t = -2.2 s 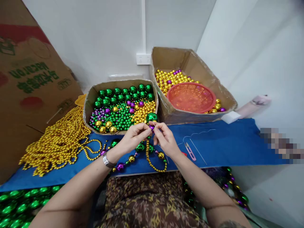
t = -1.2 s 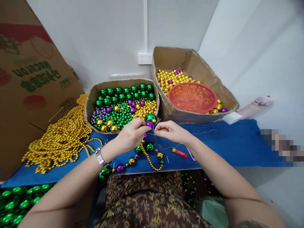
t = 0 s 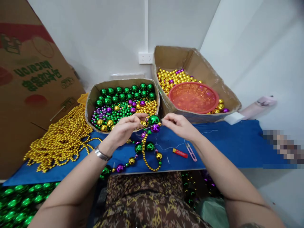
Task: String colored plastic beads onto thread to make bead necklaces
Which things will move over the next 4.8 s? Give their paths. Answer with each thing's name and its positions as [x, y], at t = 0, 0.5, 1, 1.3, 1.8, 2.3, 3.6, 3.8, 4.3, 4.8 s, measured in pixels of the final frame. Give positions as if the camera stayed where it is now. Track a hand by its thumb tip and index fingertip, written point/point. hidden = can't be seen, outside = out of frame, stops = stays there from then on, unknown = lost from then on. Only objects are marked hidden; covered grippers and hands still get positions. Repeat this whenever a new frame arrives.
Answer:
white thread: [167, 146] [163, 135] [171, 143] [170, 142] [190, 136] [190, 137] [171, 143] [170, 142] [165, 136] [190, 136]
left hand: [140, 123]/[137, 128] [133, 120]/[131, 126] [155, 126]/[155, 129] [149, 120]/[151, 123] [151, 123]/[154, 126] [148, 122]/[152, 120] [156, 129]/[150, 134] [152, 122]/[152, 129] [151, 125]/[153, 126] [148, 127]/[156, 123]
right hand: [161, 121]/[164, 126] [168, 122]/[170, 128] [150, 114]/[150, 117] [156, 114]/[154, 109] [151, 124]/[149, 123] [153, 123]/[154, 125] [144, 119]/[145, 121] [147, 119]/[144, 118] [160, 128]/[159, 131] [151, 127]/[149, 129]

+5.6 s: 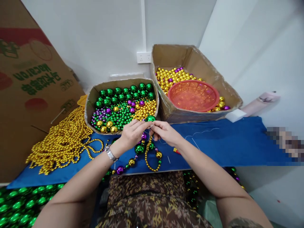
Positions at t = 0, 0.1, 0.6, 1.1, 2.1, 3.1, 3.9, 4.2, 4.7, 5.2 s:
green, purple and gold bead necklace: [144, 148] [144, 147] [145, 148] [145, 147] [145, 146] [148, 146] [150, 146] [146, 146] [145, 146] [147, 142]
pink thread snips: [193, 148] [193, 148] [193, 148] [193, 148] [193, 148] [193, 148] [194, 147] [185, 138] [165, 131] [191, 145]
white thread: [189, 136] [189, 136] [189, 136] [167, 143] [189, 136] [173, 118] [176, 142] [172, 140] [192, 133] [175, 142]
left hand: [144, 127]/[153, 125] [144, 127]/[153, 125] [147, 126]/[148, 123] [147, 125]/[144, 129] [151, 120]/[150, 127] [165, 135]/[167, 131] [159, 135]/[162, 125] [156, 137]/[158, 124] [157, 139]/[160, 125] [140, 131]/[136, 112]
right hand: [148, 126]/[148, 130] [147, 128]/[147, 130] [149, 126]/[152, 128] [156, 125]/[160, 128] [154, 133]/[152, 128] [176, 104]/[173, 112] [194, 150]/[194, 149] [188, 137]/[182, 136] [161, 135]/[159, 135] [189, 146]/[189, 143]

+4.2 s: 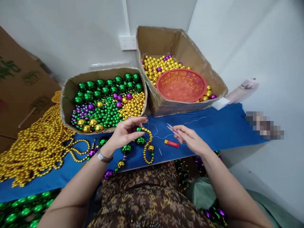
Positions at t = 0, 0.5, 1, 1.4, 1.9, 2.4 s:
pink thread snips: [174, 131] [148, 130] [180, 137] [183, 140] stops
red lighter: [171, 144] [171, 144] [171, 144] [168, 141] [145, 133] [143, 132]
white thread: [161, 136] [181, 126] [163, 138] [157, 138] [178, 129] [178, 129]
left hand: [143, 134]/[146, 120] [144, 136]/[148, 120] [123, 130]/[117, 108] [134, 137]/[133, 118] [139, 141]/[140, 122] [139, 141]/[140, 122]
right hand: [177, 129]/[171, 129] [149, 131]/[147, 131] [179, 138]/[179, 134] [168, 143]/[165, 140] [146, 132]/[147, 135] [143, 129]/[147, 134]

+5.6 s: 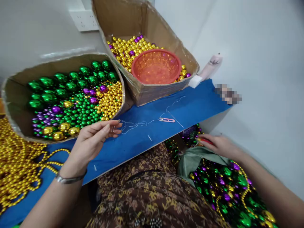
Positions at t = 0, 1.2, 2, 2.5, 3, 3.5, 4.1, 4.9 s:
red lighter: [205, 141] [157, 132] stops
long gold bead strand: [19, 168] [19, 168] outside outside outside outside outside outside
white thread: [135, 125] [122, 133] [122, 131] [124, 132] [122, 134] [123, 138] [103, 151] [107, 152]
left hand: [112, 126]/[117, 122] [88, 149]/[96, 140] [110, 140]/[115, 143] [106, 144]/[110, 144] [103, 146]/[108, 148] [91, 149]/[101, 148] [91, 151]/[94, 153] [94, 152]/[100, 154]
right hand: [199, 143]/[198, 140] [123, 131]/[126, 133] [118, 141]/[120, 142] [113, 151]/[117, 153] [111, 159]/[115, 155] [102, 154]/[94, 143] [98, 141]/[96, 146] [100, 147]/[101, 148]

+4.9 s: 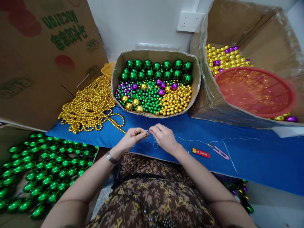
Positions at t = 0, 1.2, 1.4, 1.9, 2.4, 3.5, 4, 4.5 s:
left hand: [148, 133]/[147, 137] [149, 128]/[149, 131] [146, 129]/[147, 130] [148, 131]/[149, 133] [148, 131]/[148, 134] [149, 130]/[150, 132] [146, 132]/[148, 134] [149, 133]/[150, 137]
right hand: [151, 131]/[149, 132] [153, 124]/[152, 126] [155, 128]/[153, 123] [152, 130]/[150, 132] [156, 126]/[154, 121] [158, 126]/[156, 126] [174, 118]/[173, 115] [160, 125]/[154, 121]

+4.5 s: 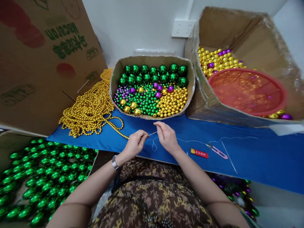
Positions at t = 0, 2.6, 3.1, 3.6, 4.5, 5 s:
red lighter: [199, 153] [199, 153] [199, 153] [199, 153] [197, 152] [228, 148]
long gold bead strand: [89, 111] hidden hidden [101, 111] [117, 113] [112, 112]
white thread: [154, 138] hidden hidden [217, 148] [192, 135] [218, 140]

